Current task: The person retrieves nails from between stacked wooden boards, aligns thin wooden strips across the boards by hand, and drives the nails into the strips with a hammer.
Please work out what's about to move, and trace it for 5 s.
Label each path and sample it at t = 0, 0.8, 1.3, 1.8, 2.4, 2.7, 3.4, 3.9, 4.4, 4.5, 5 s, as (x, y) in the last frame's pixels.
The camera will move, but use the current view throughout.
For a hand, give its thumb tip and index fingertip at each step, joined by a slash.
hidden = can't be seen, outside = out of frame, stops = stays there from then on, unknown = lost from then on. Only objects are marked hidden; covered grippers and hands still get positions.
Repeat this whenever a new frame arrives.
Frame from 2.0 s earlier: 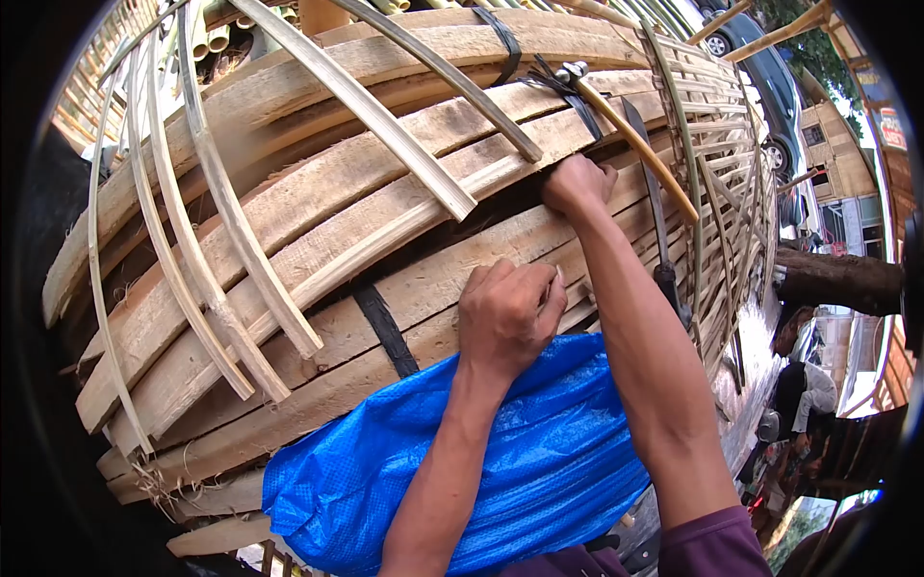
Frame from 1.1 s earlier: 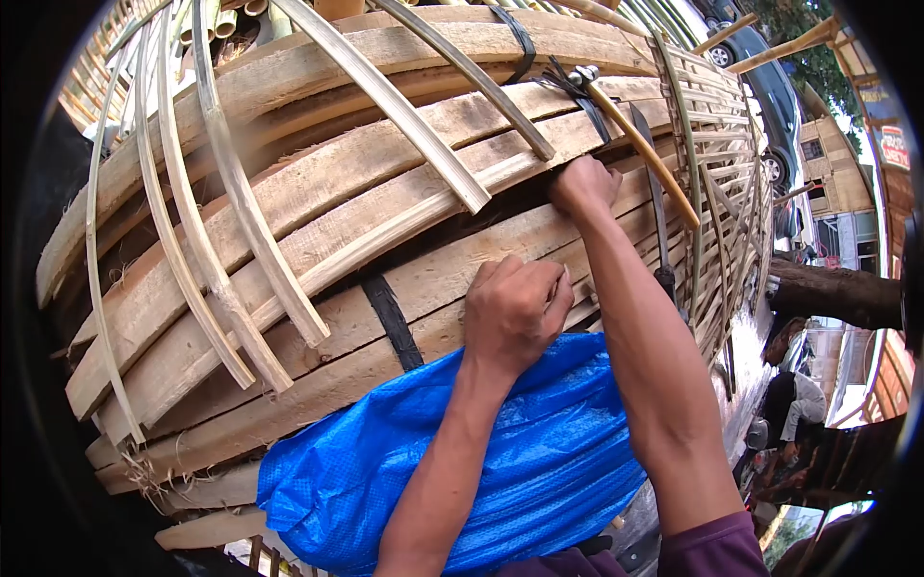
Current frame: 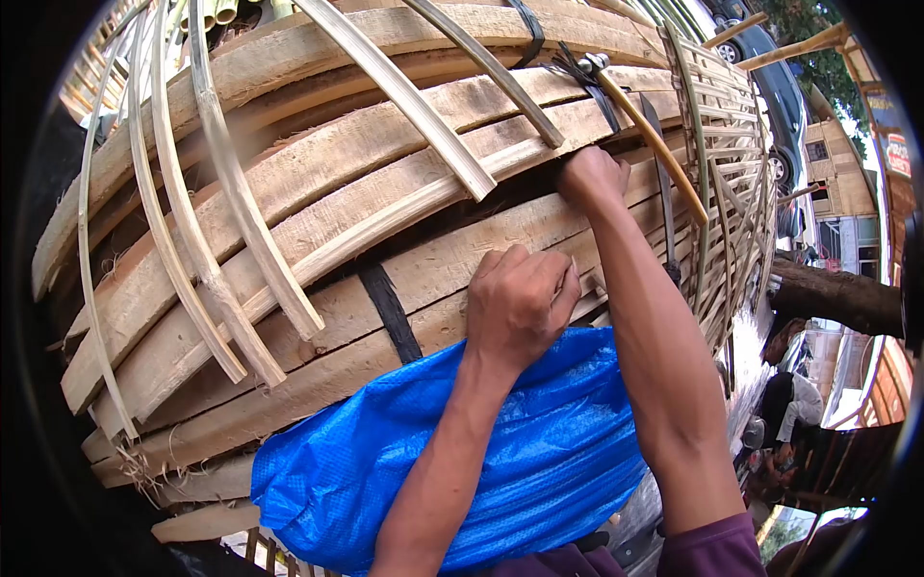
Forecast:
right hand: (569, 174)/(574, 171) (570, 177)/(574, 172) (570, 175)/(574, 171) (570, 173)/(575, 171) (570, 171)/(574, 168) (572, 171)/(578, 170) (574, 172)/(579, 166) (573, 166)/(578, 162) (578, 174)/(584, 171) (583, 169)/(588, 167) (650, 227)/(635, 239)

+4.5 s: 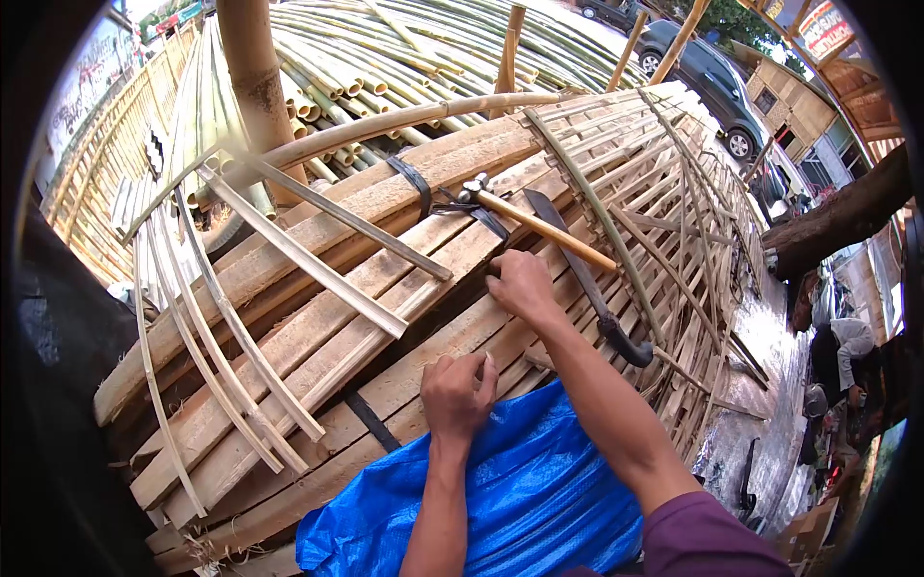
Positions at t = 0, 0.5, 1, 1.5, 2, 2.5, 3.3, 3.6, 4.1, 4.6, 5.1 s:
wooden-handled hammer: (534, 222) (534, 222) (534, 222) (534, 222) (534, 222) (534, 222) (534, 222) (521, 216) (497, 218) (485, 264) (469, 287)
small metal nail: hidden (501, 322) (520, 305) (430, 247) (439, 252) (440, 254) (433, 261) (441, 265) (438, 263) hidden hidden
left hand: (488, 360)/(484, 362) (510, 348)/(499, 326) (521, 315)/(512, 293) (433, 247)/(423, 237) (445, 252)/(437, 242) (444, 254)/(437, 244) (434, 262)/(428, 255) (441, 262)/(436, 258) (437, 259)/(431, 257) (437, 261)/(409, 220) (436, 266)/(408, 225)
right hand: (488, 279)/(494, 273) (512, 314)/(516, 323) (549, 311)/(546, 307) (493, 333)/(482, 285) (461, 338)/(461, 282) (460, 337)/(461, 276) (527, 292)/(529, 253) (571, 252)/(583, 226) (547, 259)/(552, 260) (578, 311)/(568, 310) (559, 336)/(550, 331)

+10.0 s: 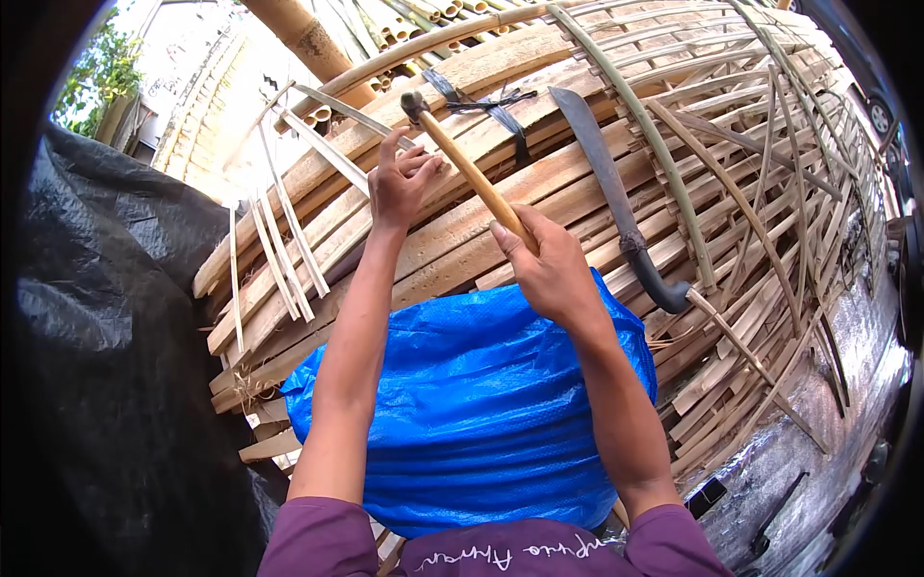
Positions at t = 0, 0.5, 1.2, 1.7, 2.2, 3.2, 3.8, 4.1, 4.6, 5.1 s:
wooden-handled hammer: (468, 170) (468, 186) (468, 180) (470, 172) (515, 155) (471, 174) (458, 102) (465, 145) (475, 90) (468, 162)
left hand: (436, 158)/(406, 129) (436, 159)/(406, 130) (438, 159)/(407, 128) (436, 160)/(407, 133) (458, 169)/(418, 129) (440, 196)/(411, 132) stops
right hand: (500, 228)/(505, 223) (498, 233)/(504, 226) (498, 229)/(505, 225) (498, 230)/(501, 231) (533, 206)/(533, 208) (506, 222)/(518, 222) (500, 177)/(515, 184) (510, 203)/(530, 211) (500, 148)/(516, 167) (508, 225)/(525, 229)

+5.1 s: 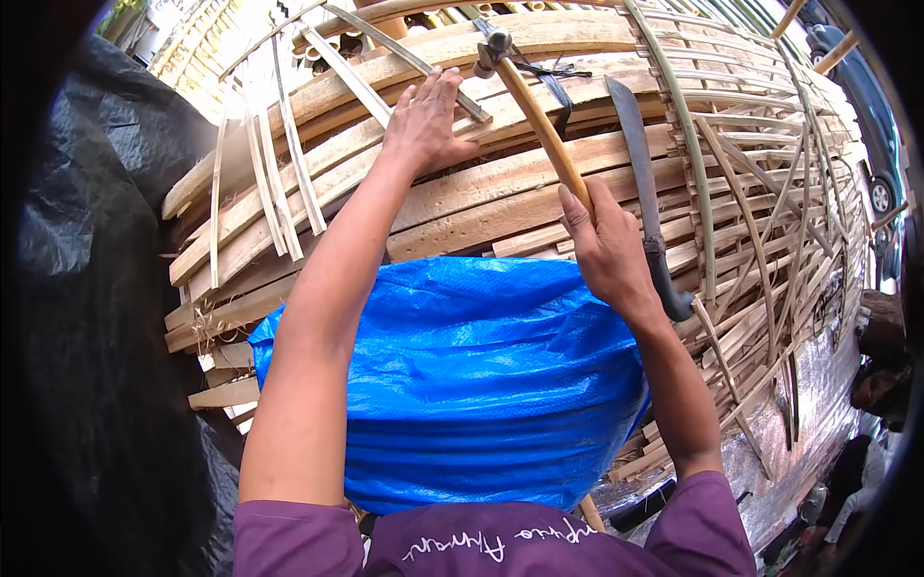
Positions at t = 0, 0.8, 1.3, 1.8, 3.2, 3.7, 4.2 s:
wooden-handled hammer: (537, 120) (548, 139) (577, 152) (579, 159) (568, 159) (537, 145) (525, 156)
frame of thin bamboo slats: (349, 78) (349, 78) (349, 78) (350, 82) (347, 88) (352, 98) (353, 96)
left hand: (472, 142)/(458, 75) (473, 140)/(457, 74) (478, 148)/(465, 88) (483, 142)/(479, 106) (466, 94)/(467, 73) stops
right hand: (566, 195)/(576, 203) (572, 202)/(581, 215) (584, 224)/(580, 229) (590, 225)/(585, 230) (585, 229)/(581, 235) (562, 231)/(565, 233) (555, 227)/(560, 231)

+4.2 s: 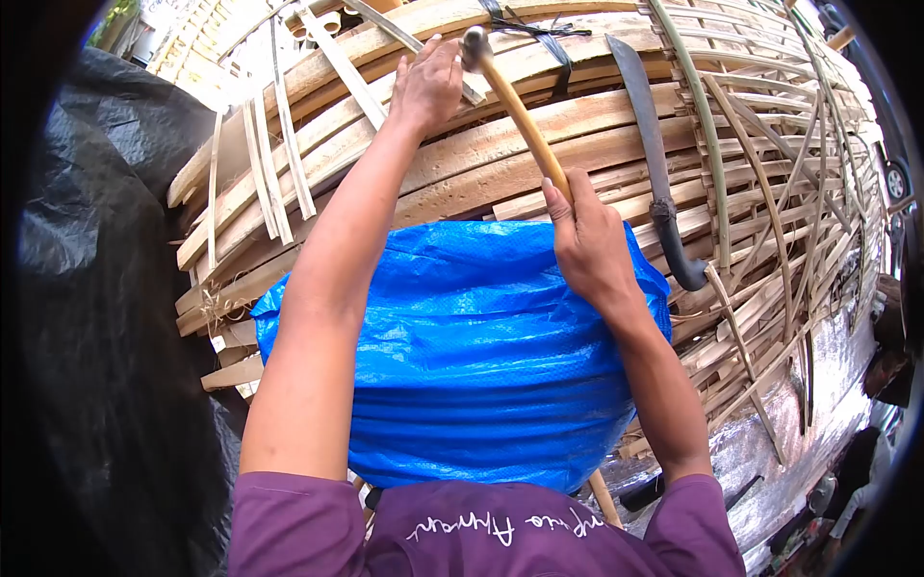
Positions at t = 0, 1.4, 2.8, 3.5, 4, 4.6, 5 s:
wooden-handled hammer: (517, 113) (557, 122) (545, 119) (539, 115) (494, 68) (501, 41) (507, 43)
frame of thin bamboo slats: (346, 69) (344, 71) (324, 66) stops
left hand: (456, 59)/(455, 40) (470, 63)/(457, 65) (446, 11)/(439, 9) (446, 15)/(442, 11) (432, 23)/(433, 17) (440, 13)/(435, 18) (439, 13)/(435, 17)
right hand: (551, 185)/(559, 190) (582, 186)/(581, 190) (575, 187)/(575, 190) (571, 183)/(571, 186) (532, 119)/(545, 130) (529, 106)/(540, 119) (523, 103)/(536, 121)

